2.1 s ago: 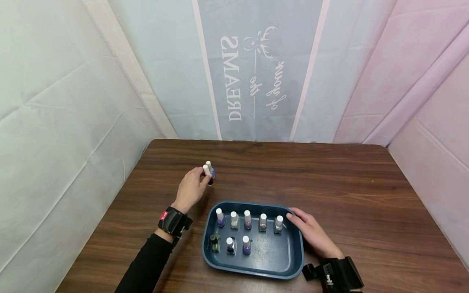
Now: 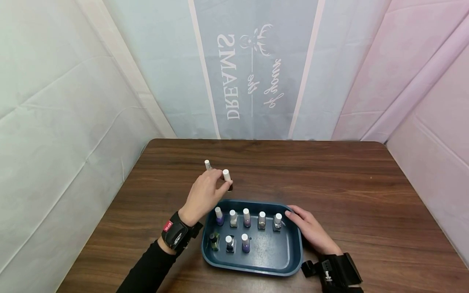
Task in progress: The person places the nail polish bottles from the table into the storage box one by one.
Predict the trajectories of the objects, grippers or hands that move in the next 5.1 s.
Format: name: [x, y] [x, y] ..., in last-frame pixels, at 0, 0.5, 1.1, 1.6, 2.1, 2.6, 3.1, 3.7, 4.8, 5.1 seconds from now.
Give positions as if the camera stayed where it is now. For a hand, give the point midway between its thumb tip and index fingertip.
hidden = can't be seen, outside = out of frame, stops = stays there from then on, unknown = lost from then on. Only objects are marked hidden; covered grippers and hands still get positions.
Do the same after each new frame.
dark nail polish bottle with white cap: [228, 179] [233, 184] [239, 190] [243, 195] [247, 202] [252, 209] [255, 218] [260, 229] [264, 239] [263, 241]
left hand: [232, 185] [237, 190] [244, 195] [248, 201] [252, 209] [256, 215] [259, 227] [265, 235] [268, 244] [269, 246]

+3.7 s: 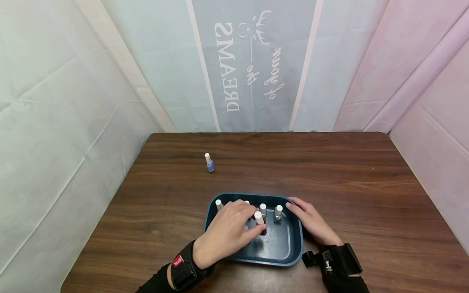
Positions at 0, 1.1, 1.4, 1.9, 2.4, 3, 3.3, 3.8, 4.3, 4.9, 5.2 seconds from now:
dark nail polish bottle with white cap: [260, 222] [264, 232] stops
left hand: [265, 228] [269, 237] stops

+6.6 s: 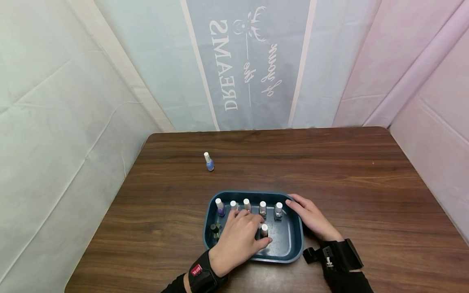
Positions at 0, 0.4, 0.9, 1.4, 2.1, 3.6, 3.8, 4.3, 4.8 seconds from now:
left hand: [271, 236] [267, 234] [251, 220] [231, 201] [215, 182] [206, 165] stops

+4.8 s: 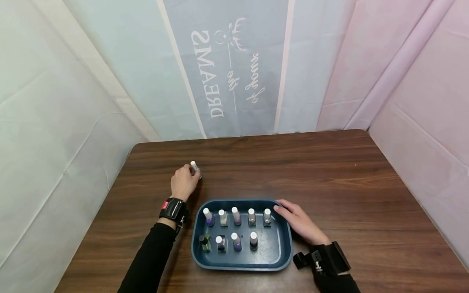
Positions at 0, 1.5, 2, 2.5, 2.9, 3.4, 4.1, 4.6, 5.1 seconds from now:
blue nail polish bottle with white cap: [196, 170] [197, 170] [196, 171] [196, 172] [196, 172] [198, 171] [204, 171] [207, 173] [212, 175]
left hand: [197, 173] [197, 174] [196, 174] [196, 175] [196, 176] [198, 175] [205, 174] [208, 175] [213, 178]

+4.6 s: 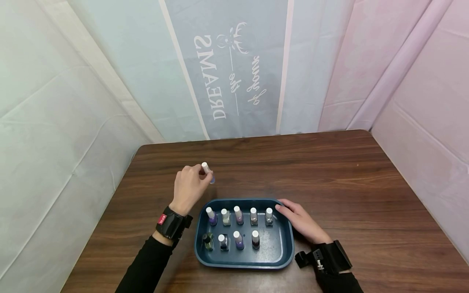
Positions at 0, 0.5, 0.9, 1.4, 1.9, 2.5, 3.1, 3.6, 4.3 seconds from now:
blue nail polish bottle with white cap: [209, 173] [214, 174] [216, 178] [222, 183] [230, 191] [239, 202] [245, 209] [250, 213] [259, 222]
left hand: [211, 175] [215, 178] [218, 181] [223, 186] [232, 195] [242, 208] [247, 215] [253, 219] [263, 226]

